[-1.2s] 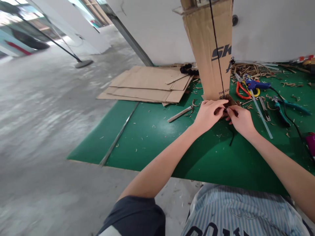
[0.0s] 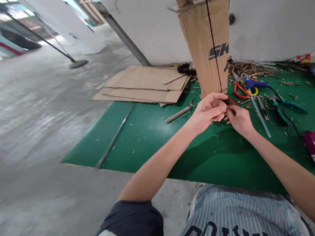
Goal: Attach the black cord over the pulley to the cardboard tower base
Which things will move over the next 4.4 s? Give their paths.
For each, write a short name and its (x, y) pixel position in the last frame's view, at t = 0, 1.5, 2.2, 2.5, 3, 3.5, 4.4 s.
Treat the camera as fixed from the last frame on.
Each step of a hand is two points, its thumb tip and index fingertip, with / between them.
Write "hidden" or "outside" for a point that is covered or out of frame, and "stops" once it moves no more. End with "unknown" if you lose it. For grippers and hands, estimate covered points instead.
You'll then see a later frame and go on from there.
left hand: (226, 105)/(227, 102) (234, 129)/(234, 131) (221, 111)/(224, 108) (222, 111)/(227, 108) (222, 110)/(224, 111) (224, 112)/(227, 111) (221, 111)/(225, 108)
right hand: (226, 110)/(223, 112) (226, 110)/(225, 115) (225, 116)/(223, 113) (226, 118)/(224, 114) (230, 120)/(227, 117) (230, 128)/(224, 120) (234, 118)/(236, 122)

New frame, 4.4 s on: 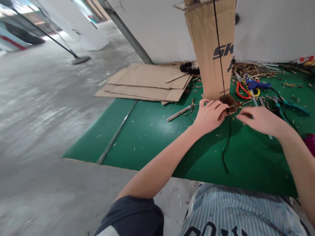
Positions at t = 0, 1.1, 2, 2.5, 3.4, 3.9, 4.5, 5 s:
left hand: (222, 111)/(227, 108) (223, 110)/(226, 111) (223, 108)/(225, 110) (222, 108)/(223, 108) (221, 108)/(223, 109) (221, 114)/(225, 110) (220, 109)/(224, 110) (220, 108)/(220, 111)
right hand: (235, 119)/(237, 122) (226, 120)/(227, 123) (222, 128)/(224, 131) (223, 124)/(232, 130) (220, 127)/(229, 132) (227, 117)/(228, 119) (227, 119)/(224, 122) (229, 118)/(226, 117)

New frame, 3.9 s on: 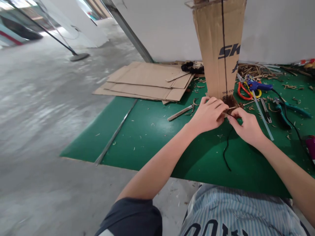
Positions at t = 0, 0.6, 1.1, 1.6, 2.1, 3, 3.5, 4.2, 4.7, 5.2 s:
left hand: (223, 114)/(227, 111) (222, 109)/(226, 111) (222, 109)/(222, 111) (220, 108)/(224, 112) (221, 108)/(223, 114) (223, 110)/(223, 116) (226, 108)/(224, 113) (223, 110)/(226, 112) (223, 111)/(227, 109) (222, 111)/(225, 111)
right hand: (230, 117)/(231, 120) (229, 120)/(226, 122) (230, 118)/(227, 118) (228, 114)/(230, 117) (230, 110)/(233, 115) (229, 110)/(232, 114) (230, 108)/(228, 108) (233, 113)/(233, 112) (237, 110)/(236, 110) (248, 97)/(242, 96)

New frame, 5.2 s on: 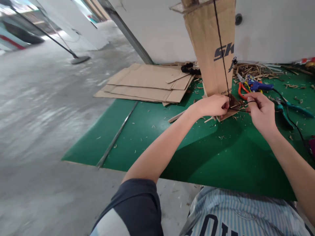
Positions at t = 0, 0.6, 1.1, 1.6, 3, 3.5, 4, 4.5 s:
left hand: (223, 112)/(225, 113) (222, 111)/(225, 112) (224, 112)/(223, 115) (222, 112)/(225, 114) (223, 110)/(225, 111) (222, 108)/(224, 109) (223, 109)/(222, 109) (226, 107)/(225, 105)
right hand: (249, 98)/(243, 97) (248, 107)/(250, 106) (229, 115)/(237, 116) (233, 120)/(234, 124) (230, 132)/(231, 135) (225, 120)/(229, 120) (223, 121)/(226, 122) (219, 119)/(224, 121)

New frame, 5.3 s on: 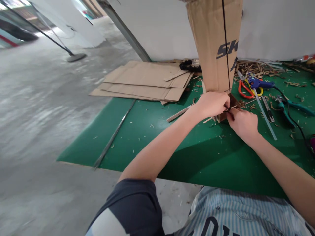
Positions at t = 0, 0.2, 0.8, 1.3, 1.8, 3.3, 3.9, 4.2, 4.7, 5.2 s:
left hand: (223, 109)/(227, 109) (224, 109)/(228, 111) (222, 110)/(224, 114) (220, 114)/(219, 120) (222, 111)/(223, 119) (220, 99)/(219, 101) (221, 107)/(219, 110) (222, 111)/(219, 115) (222, 116)/(219, 116) (221, 113)/(218, 118)
right hand: (230, 113)/(231, 116) (231, 113)/(234, 116) (230, 115)/(233, 120) (227, 115)/(228, 119) (229, 113)/(229, 117) (229, 109)/(232, 110) (233, 115)/(237, 119) (231, 119)/(238, 125) (227, 125)/(234, 131) (232, 126)/(238, 133)

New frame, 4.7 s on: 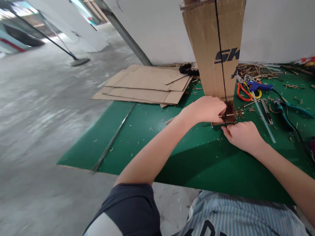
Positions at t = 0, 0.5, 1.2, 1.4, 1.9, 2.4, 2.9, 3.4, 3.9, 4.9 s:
left hand: (220, 119)/(217, 120) (219, 116)/(216, 121) (220, 114)/(217, 120) (220, 114)/(218, 119) (228, 115)/(215, 121) (221, 121)/(214, 123) (219, 111)/(219, 114) (220, 112)/(221, 116) stops
right hand: (225, 128)/(233, 134) (231, 129)/(237, 136) (229, 138)/(236, 148) (227, 137)/(236, 146) (225, 127)/(228, 129) (222, 131)/(222, 130) (226, 126)/(231, 130) (229, 120)/(231, 122) (228, 117)/(232, 120) (229, 117)/(231, 119)

